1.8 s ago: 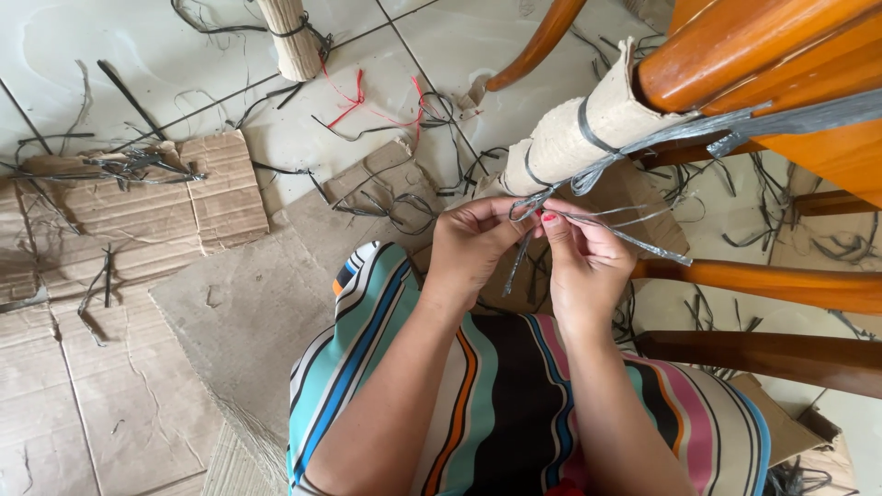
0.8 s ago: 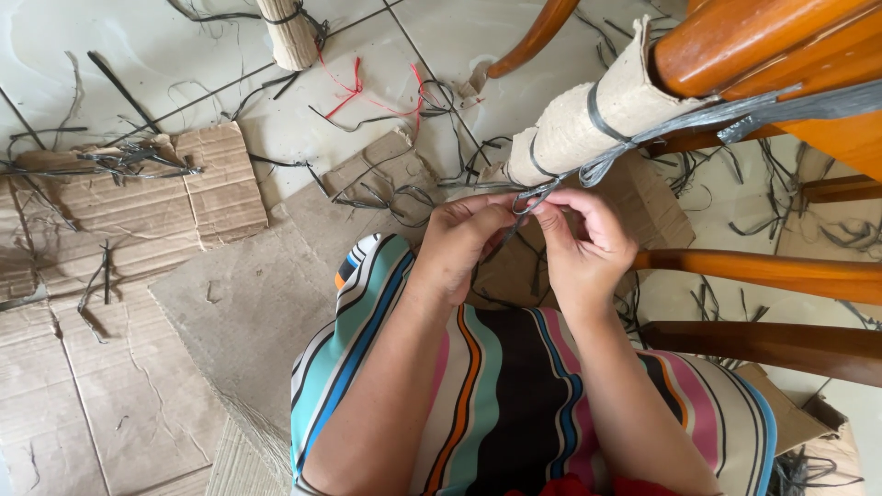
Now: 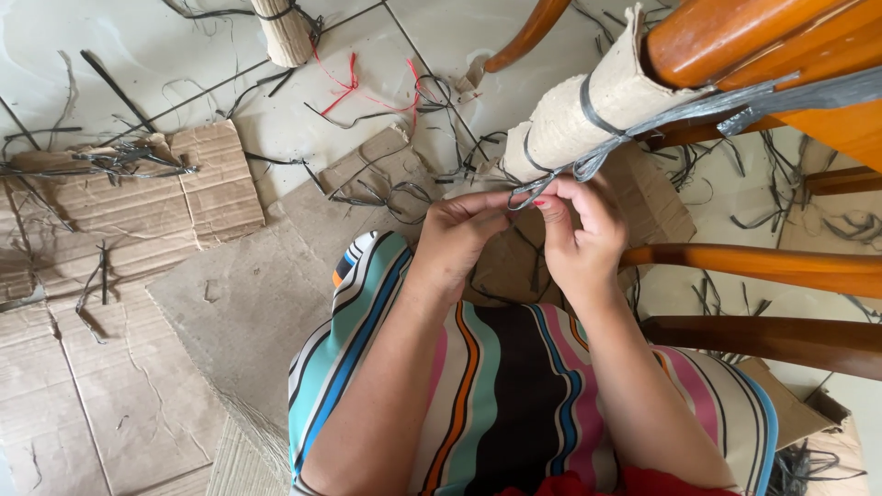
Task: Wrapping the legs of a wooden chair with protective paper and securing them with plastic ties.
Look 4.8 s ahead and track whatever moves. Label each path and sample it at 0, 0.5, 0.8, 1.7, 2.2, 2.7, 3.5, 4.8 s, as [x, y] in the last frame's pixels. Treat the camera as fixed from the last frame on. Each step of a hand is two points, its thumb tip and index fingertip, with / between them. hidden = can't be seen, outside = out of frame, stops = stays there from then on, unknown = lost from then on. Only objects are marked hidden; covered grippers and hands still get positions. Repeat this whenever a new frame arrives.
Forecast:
grey plastic tie: [529, 193] [524, 191] [523, 192] [525, 183] [538, 170] stops
grey plastic tie: hidden hidden hidden [475, 255] [475, 255] [473, 251] [542, 180] [511, 201]
left hand: [508, 213]/[519, 192] [532, 194]/[525, 179] [516, 207]/[517, 190] [490, 200]/[490, 192] [473, 204]/[455, 168] [454, 212]/[461, 188] [458, 168]/[462, 175] [475, 181]/[487, 160]
right hand: [538, 192]/[539, 192] [536, 194]/[538, 190] [523, 214]/[538, 193] [567, 174]/[563, 177] [515, 230]/[511, 233] [472, 275]/[479, 279] [590, 189]/[579, 178] [517, 215]/[513, 197]

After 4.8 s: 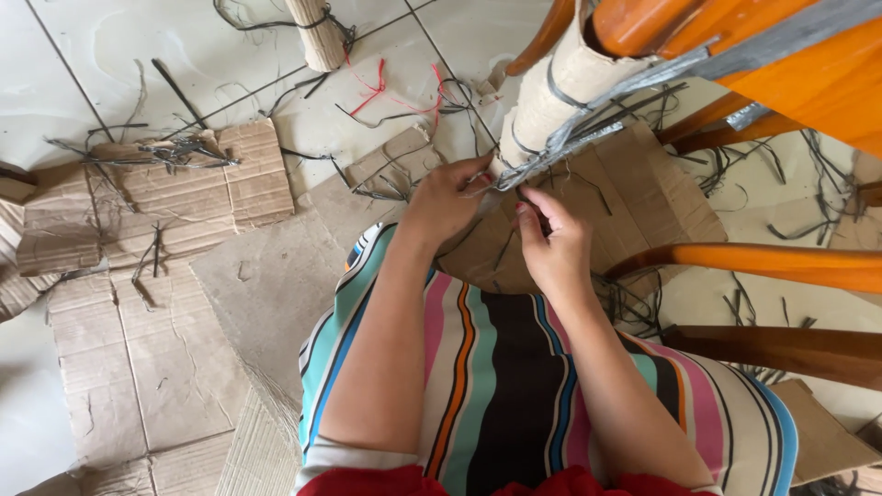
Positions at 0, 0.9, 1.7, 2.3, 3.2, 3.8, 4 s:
grey plastic tie: [513, 189] [494, 201] [527, 200] [522, 208] [504, 199] [496, 214] [508, 192]
left hand: [483, 172]/[497, 153] [491, 231]/[499, 232] [517, 201]/[509, 199] [526, 219]/[518, 196] [511, 228]/[511, 198] [484, 213]/[493, 229] [465, 194]/[479, 205]
right hand: [523, 206]/[520, 188] [498, 204]/[488, 218] [555, 253]/[544, 257] [522, 222]/[535, 207] [515, 202]/[518, 200] [508, 225]/[511, 235] [554, 195]/[548, 204]

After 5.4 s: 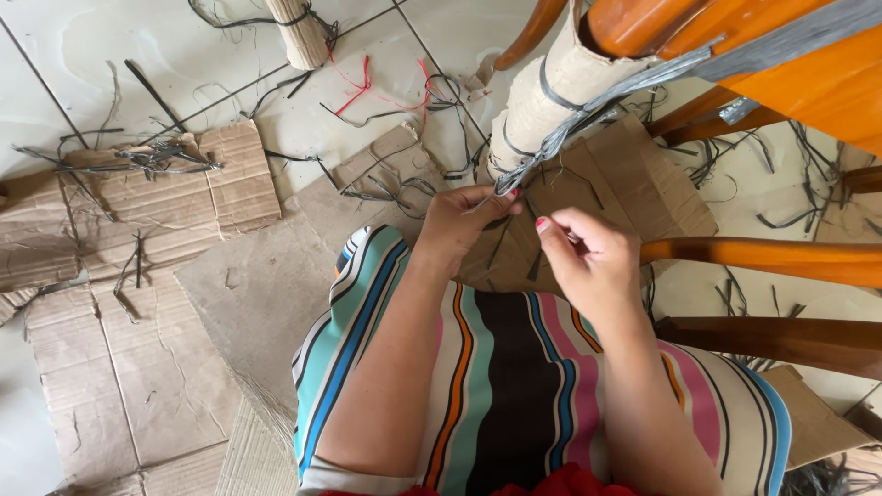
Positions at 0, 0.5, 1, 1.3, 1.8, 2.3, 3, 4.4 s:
grey plastic tie: [515, 192] [515, 203] [503, 196] [501, 196] [497, 194] [500, 196] [505, 184] [505, 184]
left hand: [512, 190]/[511, 190] [510, 191]/[505, 193] [506, 204]/[504, 193] [494, 194]/[499, 188] [494, 196]/[503, 186] [499, 197]/[499, 192] [477, 191]/[484, 189] [441, 183]/[466, 146]
right hand: [542, 222]/[538, 247] [528, 214]/[518, 202] [506, 190]/[515, 186] [508, 193]/[513, 188] [504, 202]/[522, 181] [511, 206]/[519, 188] [552, 172]/[555, 155] [585, 189]/[578, 181]

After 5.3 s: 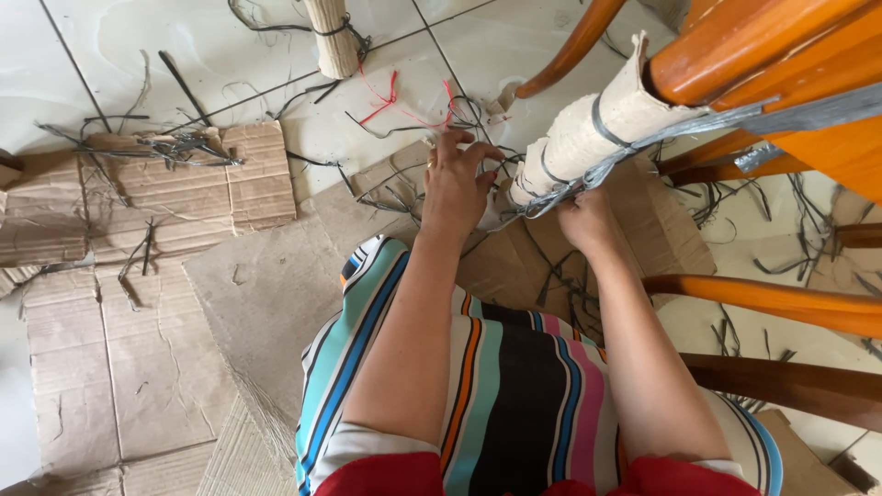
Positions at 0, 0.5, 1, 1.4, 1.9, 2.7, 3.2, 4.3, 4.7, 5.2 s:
dark grey plastic tie: [524, 227] [524, 224] [522, 214] [512, 220] [503, 228] [510, 241] [498, 234] [492, 234] [495, 241] [509, 217]
left hand: [486, 177]/[495, 152] [492, 179]/[508, 135] [480, 187]/[482, 183] [458, 221]/[465, 220] [481, 231]/[475, 230] [514, 237]/[497, 228] [504, 237]/[491, 231] [491, 251]/[478, 242] [486, 246]/[482, 244] [459, 224]/[449, 224]
right hand: [567, 198]/[556, 180] [563, 189]/[554, 178] [565, 196]/[558, 190] [533, 226]/[525, 222] [511, 256]/[503, 250] [513, 247]/[512, 246] [501, 243]/[500, 236] [498, 241]/[493, 234] [511, 243]/[502, 248] [531, 222]/[528, 235]

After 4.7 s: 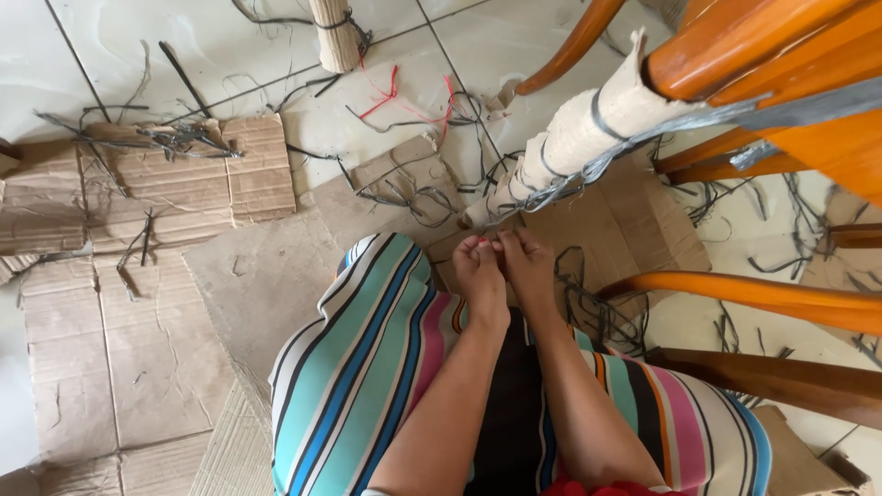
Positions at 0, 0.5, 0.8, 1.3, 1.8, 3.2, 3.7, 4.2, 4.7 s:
dark grey plastic tie: [492, 234] [508, 209] [509, 214] [516, 219] [514, 216] [503, 215] [504, 216] [508, 216] [513, 216]
left hand: [484, 239]/[480, 236] [457, 217]/[447, 217] [476, 213]/[475, 218] [511, 221]/[508, 215] [498, 221]/[498, 211] [496, 225]/[498, 209] [496, 224]/[495, 214] [495, 219]/[492, 210] [497, 225]/[497, 218]
right hand: [509, 236]/[500, 241] [528, 215]/[525, 228] [531, 206]/[531, 219] [531, 246]/[535, 265] [523, 245]/[527, 267] [506, 214]/[499, 211] [506, 226]/[502, 217] [516, 227]/[525, 215] [523, 200]/[537, 191]

